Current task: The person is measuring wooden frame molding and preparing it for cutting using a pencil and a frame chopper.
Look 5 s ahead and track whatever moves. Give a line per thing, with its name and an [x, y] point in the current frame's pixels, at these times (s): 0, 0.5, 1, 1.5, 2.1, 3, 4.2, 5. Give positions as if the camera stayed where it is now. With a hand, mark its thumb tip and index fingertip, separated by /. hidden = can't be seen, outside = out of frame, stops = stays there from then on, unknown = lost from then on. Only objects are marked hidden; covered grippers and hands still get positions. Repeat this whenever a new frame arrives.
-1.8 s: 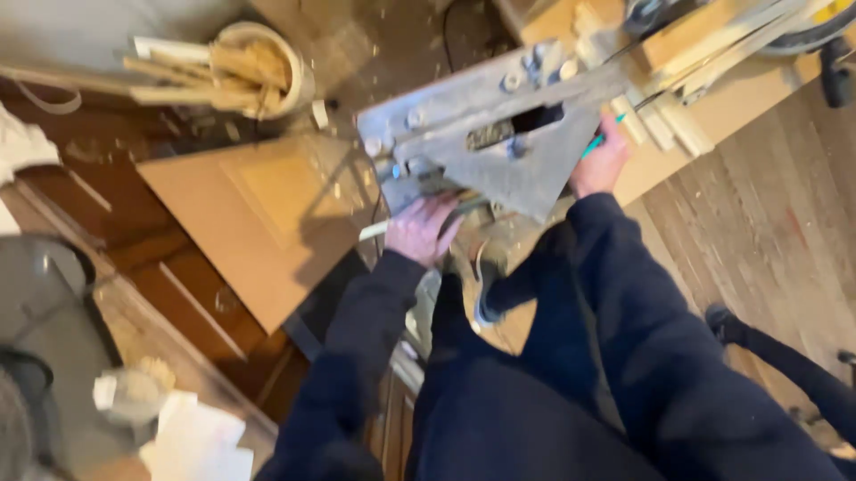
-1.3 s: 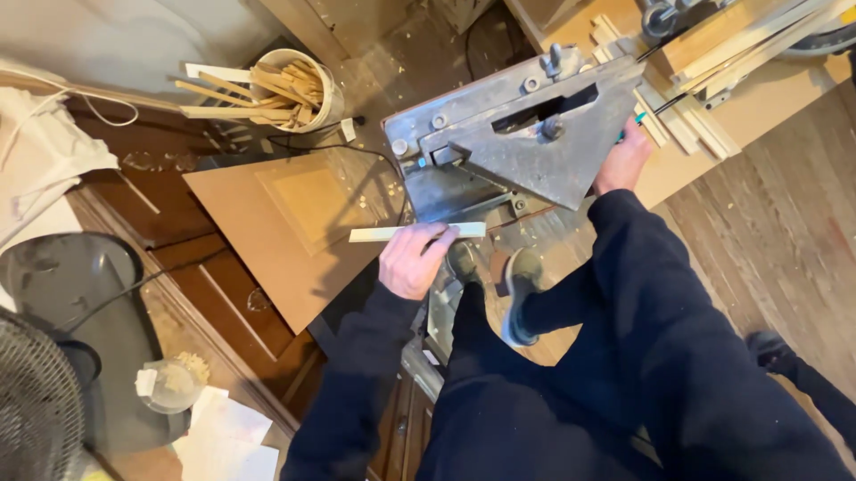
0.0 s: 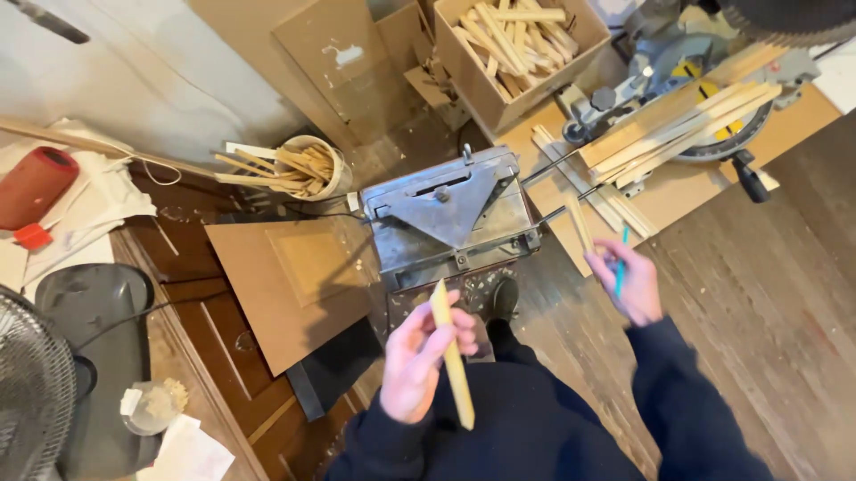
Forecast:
teal pencil: [621, 262] [600, 359] [576, 213] [536, 218] [537, 272] [593, 225] hidden [576, 219]
short mitered wood molding: [452, 354] [513, 310] [474, 162] [470, 174] [436, 197] [370, 311] [368, 263] [391, 265]
short mitered wood molding: [580, 227] [531, 360] [496, 150] [484, 171] [451, 208] [587, 194] hidden hidden
left hand: [447, 326]/[454, 292] [513, 297]/[528, 252] [485, 202]/[475, 130] [478, 207]/[472, 154] [432, 224]/[450, 180] [397, 311]/[406, 282] [395, 266]/[408, 246] [431, 264]/[434, 248]
right hand: [591, 260]/[596, 248] [566, 354]/[530, 331] [499, 220]/[509, 184] [474, 223]/[486, 193] [459, 252]/[475, 225] [585, 216]/[587, 210] [577, 209]/[583, 206] [564, 205]/[572, 198]

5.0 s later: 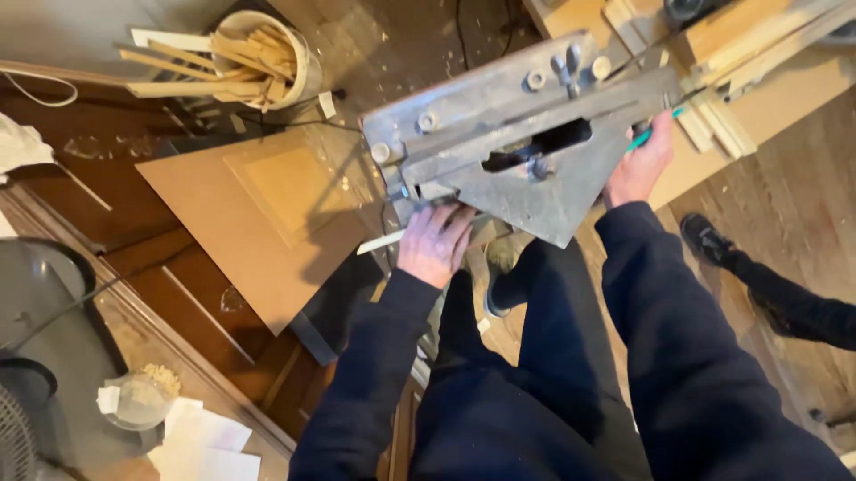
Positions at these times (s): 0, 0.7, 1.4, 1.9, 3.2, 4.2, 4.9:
teal pencil: [646, 135] [632, 144] hidden hidden [638, 130] outside [844, 213]
short mitered wood molding: [415, 232] [417, 230] [422, 227] [417, 231] [414, 230] outside [833, 245]
short mitered wood molding: hidden hidden hidden hidden [647, 83] [826, 231] [767, 194]
left hand: [467, 224]/[470, 204] [468, 227]/[468, 211] [471, 227]/[471, 217] [466, 231]/[468, 219] [465, 230]/[458, 205] [844, 356]/outside [812, 284]/outside
right hand: [630, 116]/[640, 105] [626, 134]/[635, 105] [648, 113]/[631, 96] [640, 113]/[628, 100] [633, 103]/[630, 109] [756, 274]/[793, 211] [704, 254]/[738, 198]

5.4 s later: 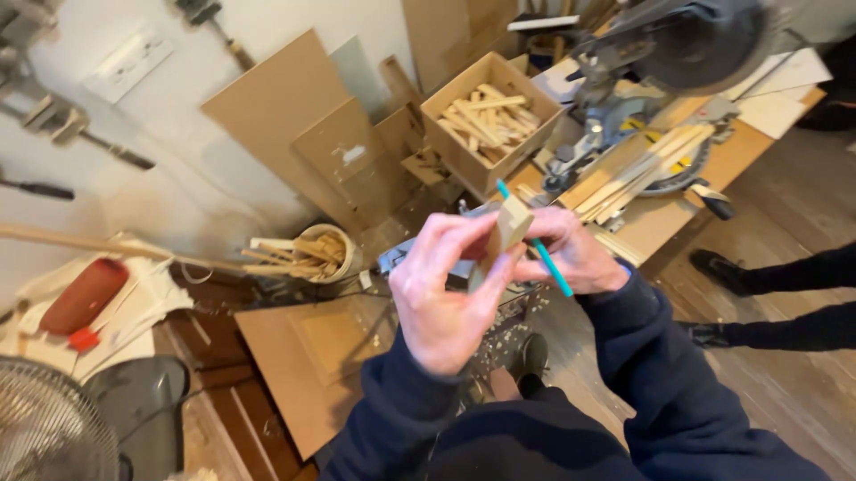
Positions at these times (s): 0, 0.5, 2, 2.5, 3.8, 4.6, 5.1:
teal pencil: [535, 239] [674, 269] [680, 311] [743, 327] outside outside outside
short mitered wood molding: [496, 240] [541, 298] [601, 266] [491, 144] hidden hidden hidden
short mitered wood molding: [511, 238] [553, 305] [636, 281] [689, 332] [830, 260] [818, 301] [804, 382]
long wood molding strip: hidden hidden [762, 167] [762, 167] [800, 160] outside [685, 446]
left hand: [520, 255]/[499, 217] [552, 317]/[536, 276] [611, 275]/[604, 258] [492, 135]/[474, 140] [744, 215]/[722, 171] [742, 373]/[736, 341] [600, 346]/[616, 349]
right hand: [502, 275]/[491, 244] [611, 324]/[593, 238] [638, 311]/[637, 294] [708, 338]/[701, 318] [827, 293]/[830, 270] [817, 333]/[832, 306] [805, 415]/[811, 386]

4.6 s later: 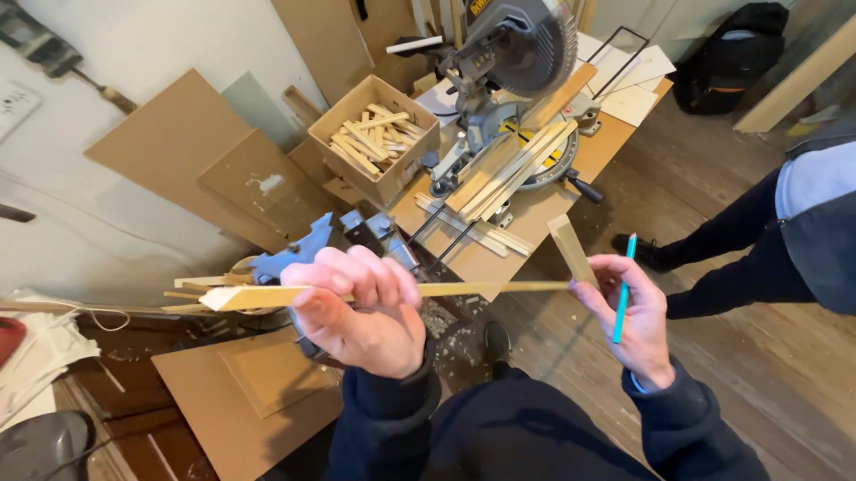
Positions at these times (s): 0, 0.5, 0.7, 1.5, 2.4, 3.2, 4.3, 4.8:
teal pencil: [625, 287] [616, 364] [585, 388] [480, 347] [443, 428] [457, 439] [466, 451] [471, 454]
short mitered wood molding: [575, 261] [559, 331] [518, 376] [434, 353] [370, 421] [378, 431] [376, 452] [379, 458]
long wood molding strip: [401, 291] [380, 389] [389, 396] [407, 393] [375, 437] [373, 451] [367, 461] [369, 467]
left hand: [298, 304]/[340, 287] [332, 320]/[362, 322] [342, 326]/[368, 328] [350, 344]/[366, 336] [334, 416]/[358, 402] [352, 420]/[377, 419] [348, 461]/[382, 446] [348, 467]/[385, 452]
right hand: [579, 288]/[586, 263] [564, 360]/[565, 334] [534, 367]/[526, 348] [432, 387]/[471, 373] [378, 429]/[386, 413] [386, 440]/[397, 422] [390, 458]/[409, 445] [398, 460]/[416, 450]

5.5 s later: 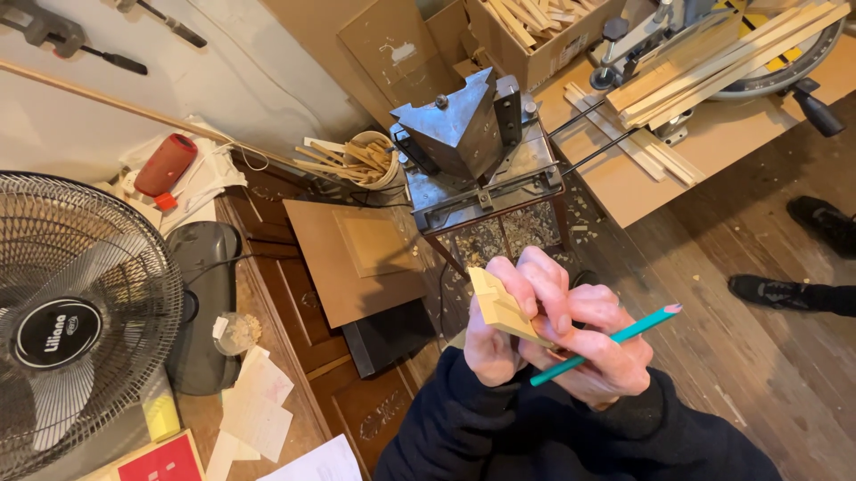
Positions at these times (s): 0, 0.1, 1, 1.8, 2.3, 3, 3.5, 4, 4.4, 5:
teal pencil: [605, 345] [603, 343] [606, 325] [587, 312] [583, 310] [587, 307] [581, 304] [575, 307] [589, 306] [587, 293]
short mitered wood molding: [510, 315] [507, 311] [513, 302] [517, 300] [514, 299] [509, 300] [519, 303] [513, 302] [525, 290] [522, 282]
long wood molding strip: [519, 310] [516, 306] [510, 290] [509, 285] [506, 286] [504, 285] [513, 287] [507, 288] [519, 278] [515, 270]
left hand: [490, 303]/[524, 309] [498, 304]/[523, 306] [539, 335]/[531, 304] [546, 341]/[548, 296] [540, 342]/[551, 289] [540, 343]/[557, 275] [558, 330]/[552, 314] [558, 327]/[565, 263] [564, 339]/[572, 268] [564, 326]/[564, 242]
right hand: [515, 328]/[547, 320] [508, 329]/[545, 319] [527, 348]/[537, 272] [508, 324]/[507, 288] [503, 321]/[501, 284] [499, 327]/[508, 289] [509, 331]/[510, 292] [501, 333]/[506, 293] [513, 315]/[511, 278] [509, 303]/[512, 266]

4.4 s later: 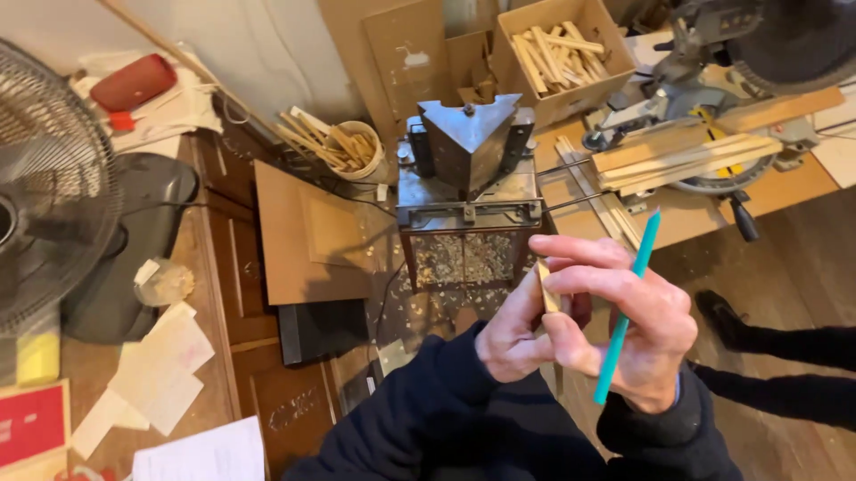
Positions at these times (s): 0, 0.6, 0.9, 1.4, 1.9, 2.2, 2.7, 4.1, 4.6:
teal pencil: [627, 307] [625, 296] [627, 296] [644, 298] [580, 322] [582, 325] [575, 328] [611, 321] [578, 334]
short mitered wood molding: [550, 293] [548, 285] [550, 284] [550, 291] [523, 266] [521, 255] [521, 261] [379, 250] [376, 221]
long wood molding strip: [546, 281] [543, 273] [545, 272] [547, 278] [539, 280] [542, 276] [540, 280] [526, 277] [528, 266]
left hand: [574, 345]/[581, 284] [576, 332]/[579, 259] [576, 329]/[577, 262] [571, 331]/[575, 258] [542, 236]/[527, 228] [551, 232]/[532, 225] [547, 250]/[533, 248] [461, 286]/[460, 241] [440, 253]/[447, 216]
right hand: [547, 310]/[557, 274] [543, 299]/[557, 264] [548, 300]/[557, 265] [548, 317]/[574, 263] [535, 323]/[550, 295] [544, 312]/[555, 294] [538, 336]/[541, 302] [546, 329]/[548, 277] [548, 309]/[549, 293]

